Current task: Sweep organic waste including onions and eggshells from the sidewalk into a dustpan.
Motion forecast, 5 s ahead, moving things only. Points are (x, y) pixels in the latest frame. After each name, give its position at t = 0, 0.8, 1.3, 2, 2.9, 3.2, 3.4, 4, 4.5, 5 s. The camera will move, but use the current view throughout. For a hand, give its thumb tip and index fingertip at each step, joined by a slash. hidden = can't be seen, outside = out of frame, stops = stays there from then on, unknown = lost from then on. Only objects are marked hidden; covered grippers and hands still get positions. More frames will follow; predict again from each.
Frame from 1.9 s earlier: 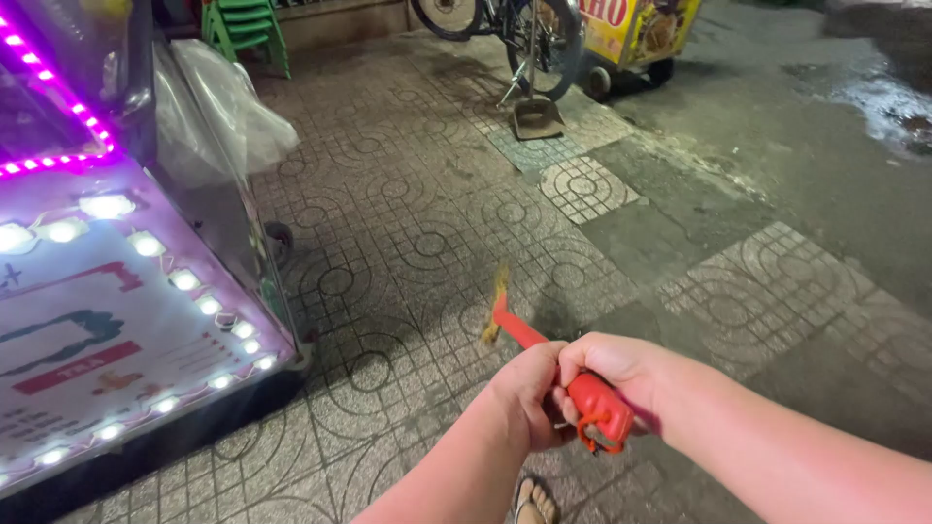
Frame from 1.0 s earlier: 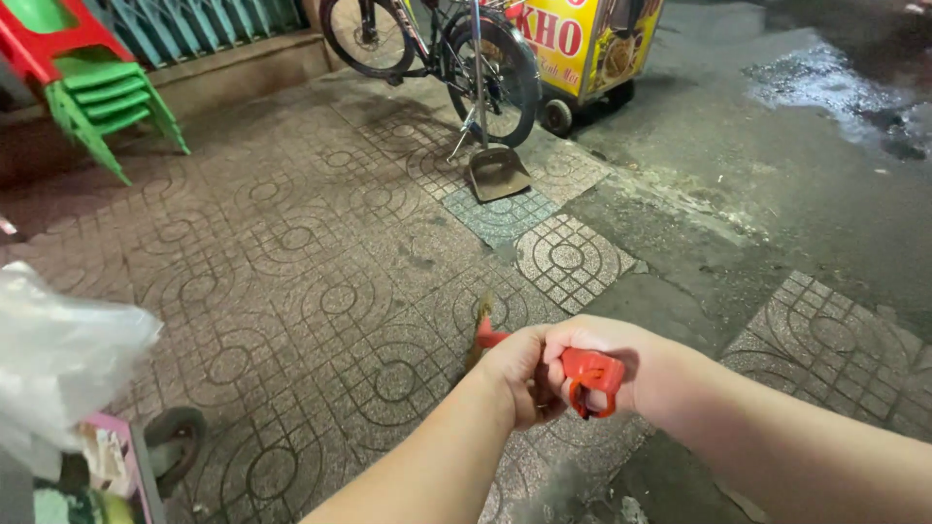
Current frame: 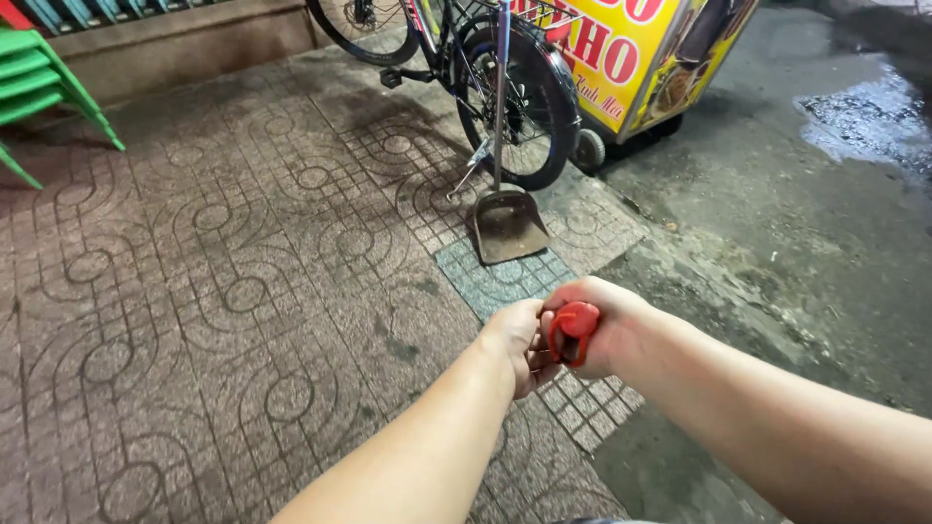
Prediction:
red-handled straw broom: (571, 329) (497, 178) (452, 107) (452, 75) (470, 93) (491, 76) (499, 80) (496, 134) (449, 185) (485, 242)
dark dustpan with long blue-tipped handle: (508, 224) (508, 224) (508, 224) (463, 217) (490, 226) (493, 225) (497, 227) (483, 253) (503, 338) (510, 405)
left hand: (547, 303)/(557, 319) (490, 170)/(496, 175) (452, 85)/(460, 98) (452, 67)/(449, 67) (482, 74)/(477, 65) (498, 76)/(498, 77) (506, 85)/(503, 89) (543, 97)/(526, 104) (536, 144)/(520, 144) (583, 221)/(570, 218)
right hand: (546, 301)/(550, 309) (495, 163)/(498, 160) (459, 96)/(462, 89) (461, 62)/(463, 69) (480, 82)/(481, 91) (488, 71)/(494, 85) (495, 74)/(499, 93) (489, 123)/(505, 150) (433, 173)/(450, 200) (474, 235)/(489, 252)

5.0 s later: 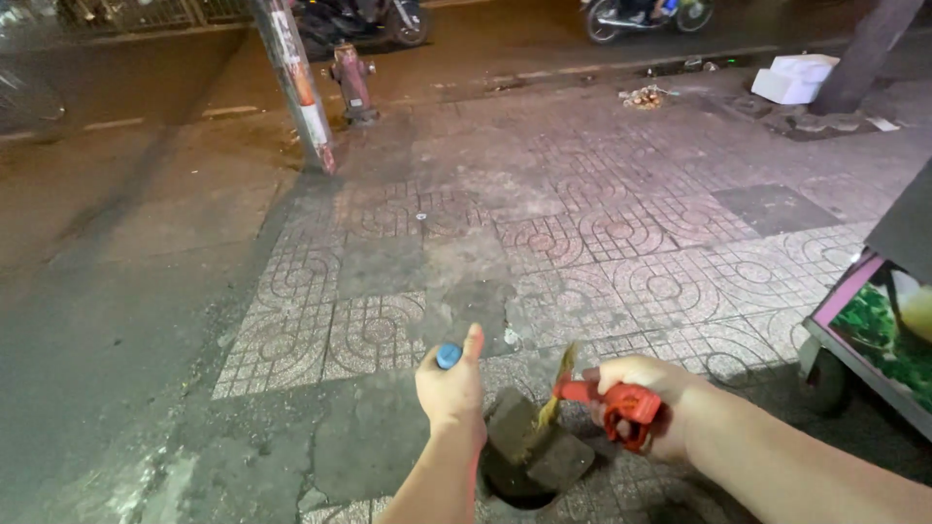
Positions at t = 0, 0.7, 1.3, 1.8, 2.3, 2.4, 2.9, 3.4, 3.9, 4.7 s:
red-handled straw broom: (580, 392) (559, 282) (570, 186) (563, 136) (584, 98) (591, 89) (622, 79) (644, 86) (715, 118) (749, 125)
dark dustpan with long blue-tipped handle: (530, 448) (518, 343) (543, 231) (537, 177) (553, 143) (557, 133) (600, 126) (618, 133) (674, 176) (717, 193)
left hand: (474, 337)/(466, 371) (496, 251)/(486, 266) (516, 157)/(508, 175) (522, 104)/(513, 117) (532, 78)/(524, 87) (535, 70)/(527, 80) (595, 51)/(583, 63) (623, 54)/(609, 64) (693, 94)/(678, 100) (743, 95)/(726, 101)
right hand: (597, 387)/(578, 382) (580, 285)/(581, 299) (599, 207)/(594, 212) (580, 149)/(582, 152) (599, 110)/(604, 108) (609, 100)/(611, 100) (632, 82)/(633, 88) (654, 83)/(650, 101) (723, 115)/(721, 141) (750, 130)/(753, 151)

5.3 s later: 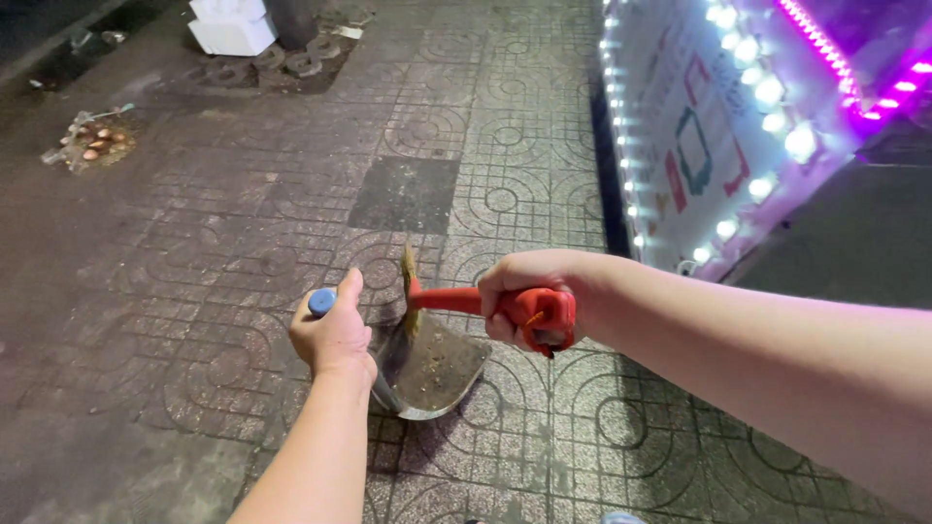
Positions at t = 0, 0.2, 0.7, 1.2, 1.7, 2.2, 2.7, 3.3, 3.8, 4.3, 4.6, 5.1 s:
red-handled straw broom: (454, 300) (409, 274) (308, 223) (217, 148) (155, 84) (141, 40) (107, 18) (91, 12) (100, 25) (103, 53) (92, 56) (55, 50)
dark dustpan with long blue-tipped handle: (433, 370) (376, 356) (281, 313) (204, 225) (134, 134) (129, 93) (88, 70) (60, 61) (51, 59) (16, 65) (16, 70) (29, 86)
large clear plastic cup: hidden hidden hidden hidden hidden hidden hidden (124, 189) (124, 189) (124, 189) (124, 189) outside
small clear plastic cup: hidden hidden hidden hidden hidden hidden hidden (96, 176) (96, 176) (96, 176) (96, 176) outside
half shell with yellow inside: hidden hidden hidden hidden hidden hidden hidden (147, 173) (147, 173) (147, 173) (147, 173) (19, 89)
left hand: (354, 272)/(343, 298) (288, 260)/(281, 298) (145, 265)/(145, 295) (69, 195)/(68, 217) (30, 104)/(37, 123) (35, 68)/(42, 82) (10, 48)/(13, 60) outside outside outside outside outside
right hand: (487, 308)/(484, 316) (440, 279)/(439, 289) (342, 214)/(341, 234) (247, 136)/(254, 148) (186, 79)/(189, 85) (163, 35)/(168, 42) (126, 12)/(133, 21) (111, 11)/(116, 14) (120, 27)/(123, 25) (129, 50)/(130, 49) (116, 47)/(119, 55) (87, 30)/(93, 42)

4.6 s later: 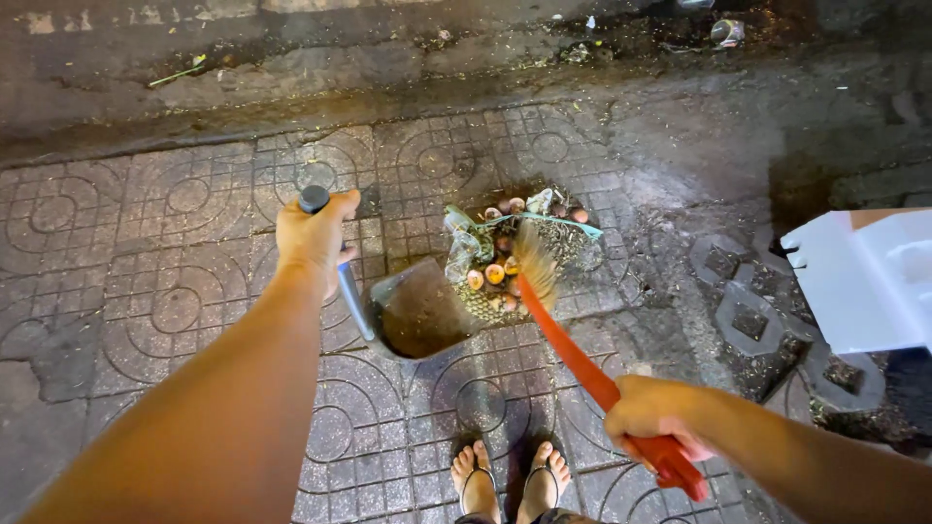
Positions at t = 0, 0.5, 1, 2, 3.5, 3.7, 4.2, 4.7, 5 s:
red-handled straw broom: (572, 357) (502, 384) (622, 330) (498, 402) (482, 401) (524, 369) (540, 263) (525, 331) (516, 364)
dark dustpan with long blue-tipped handle: (418, 310) (421, 309) (432, 310) (403, 324) (399, 342) (402, 337) (406, 318) (399, 322) (401, 328)
large clear plastic cup: (460, 256) (408, 252) (480, 207) (496, 148) stops
small clear plastic cup: (456, 220) (451, 209) (465, 164) (498, 68) outside stops
small orange-handled spoon: hidden (565, 279) (565, 279) (565, 279) (479, 323) (480, 331) (472, 320) (472, 320) (486, 329)
half shell with yellow inside: (494, 274) (409, 298) (460, 284) hidden hidden (368, 335) stops
left hand: (356, 195)/(345, 203) (341, 194)/(334, 212) (329, 205)/(320, 211) (312, 210)/(302, 213) (285, 242)/(277, 263) (291, 242)/(279, 263) (286, 243)/(277, 267) (277, 241)/(266, 267) (284, 239)/(272, 261)
right hand: (622, 445)/(613, 426) (604, 476)/(587, 454) (756, 421)/(711, 382) (575, 502)/(551, 463) (574, 469)/(543, 439) (625, 439)/(586, 402) (588, 323)/(579, 303) (599, 416)/(554, 360) (632, 456)/(559, 384)

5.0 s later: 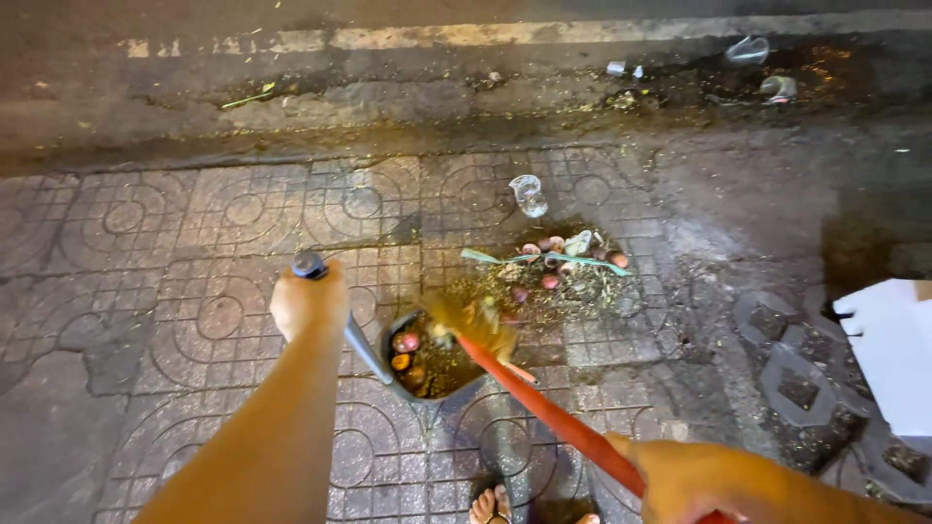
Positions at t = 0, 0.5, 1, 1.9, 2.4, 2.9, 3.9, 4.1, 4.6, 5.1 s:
red-handled straw broom: (542, 408) (642, 375) (533, 418) (555, 406) (575, 339) (530, 411) (538, 411) (546, 410) (610, 406) (575, 498)
dark dustpan with long blue-tipped handle: (431, 358) (453, 351) (428, 363) (422, 366) (418, 362) (418, 366) (417, 398) (417, 412) (432, 442) (411, 464)
small orange-handled spoon: (514, 368) (524, 356) (507, 376) (495, 368) stops
round reddish onion: (405, 342) (405, 342) (405, 342) (405, 342) (405, 342) (405, 342) (386, 423) (388, 457) (411, 523) outside
left hand: (333, 264)/(320, 283) (315, 269)/(311, 284) (332, 256)/(309, 270) (311, 263)/(292, 281) (316, 268)/(294, 280) (297, 271)/(285, 288) (322, 360)/(320, 384) (304, 370)/(306, 391) (303, 419)/(309, 432) (326, 479)/(328, 488)
right hand: (657, 520)/(585, 433) (726, 465)/(702, 435) (629, 523)/(594, 477) (664, 496)/(618, 455) (649, 472)/(597, 412) (654, 497)/(607, 444) (640, 477)/(605, 444) (670, 479)/(621, 446) (698, 482)/(680, 460) outside

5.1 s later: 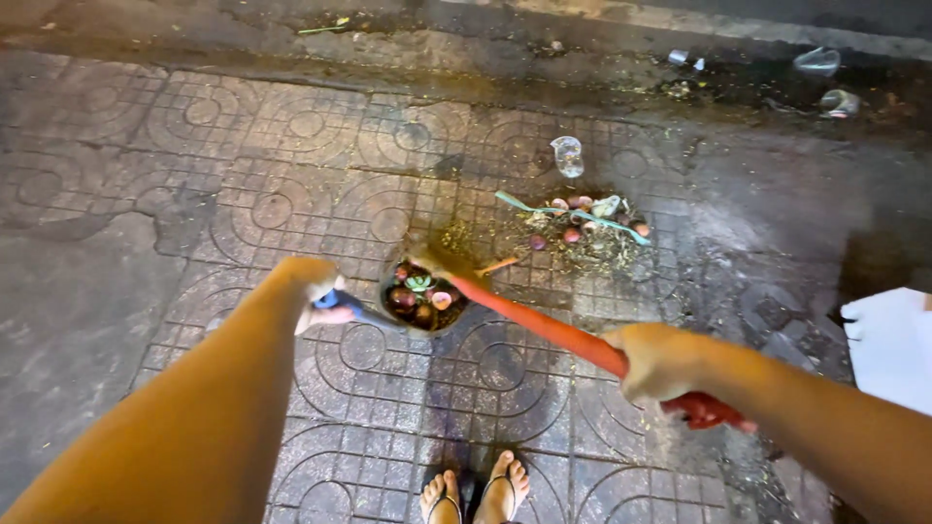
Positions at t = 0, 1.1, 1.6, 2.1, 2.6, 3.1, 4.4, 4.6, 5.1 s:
red-handled straw broom: (546, 327) (575, 307) (594, 336) (611, 351) (609, 342) (600, 347) (612, 316) (604, 345) (598, 280)
dark dustpan with long blue-tipped handle: (424, 293) (415, 285) (446, 248) (445, 251) (443, 254) (402, 285) (385, 281) (389, 279) (371, 277)
small orange-handled spoon: (492, 266) (439, 234) (460, 203) (446, 177) stops
small green lime: hidden hidden hidden hidden (498, 345) (498, 345) (582, 315) (593, 311) (573, 323)
round reddish onion: (402, 297) (401, 313) (430, 276) (428, 278) (427, 281) (385, 314) hidden hidden hidden
half shell with yellow inside: hidden hidden hidden hidden (413, 267) (370, 300) hidden hidden (341, 302)
left hand: (359, 283)/(358, 293) (403, 438)/(398, 444) (397, 426)/(396, 426) unknown
right hand: (634, 390)/(603, 362) (626, 390)/(604, 353) (644, 427)/(625, 394) (663, 433)/(651, 410) (658, 419)/(642, 396) (683, 408)/(674, 405) (692, 377)/(668, 364) (689, 390)/(676, 384) (661, 320)/(645, 314)

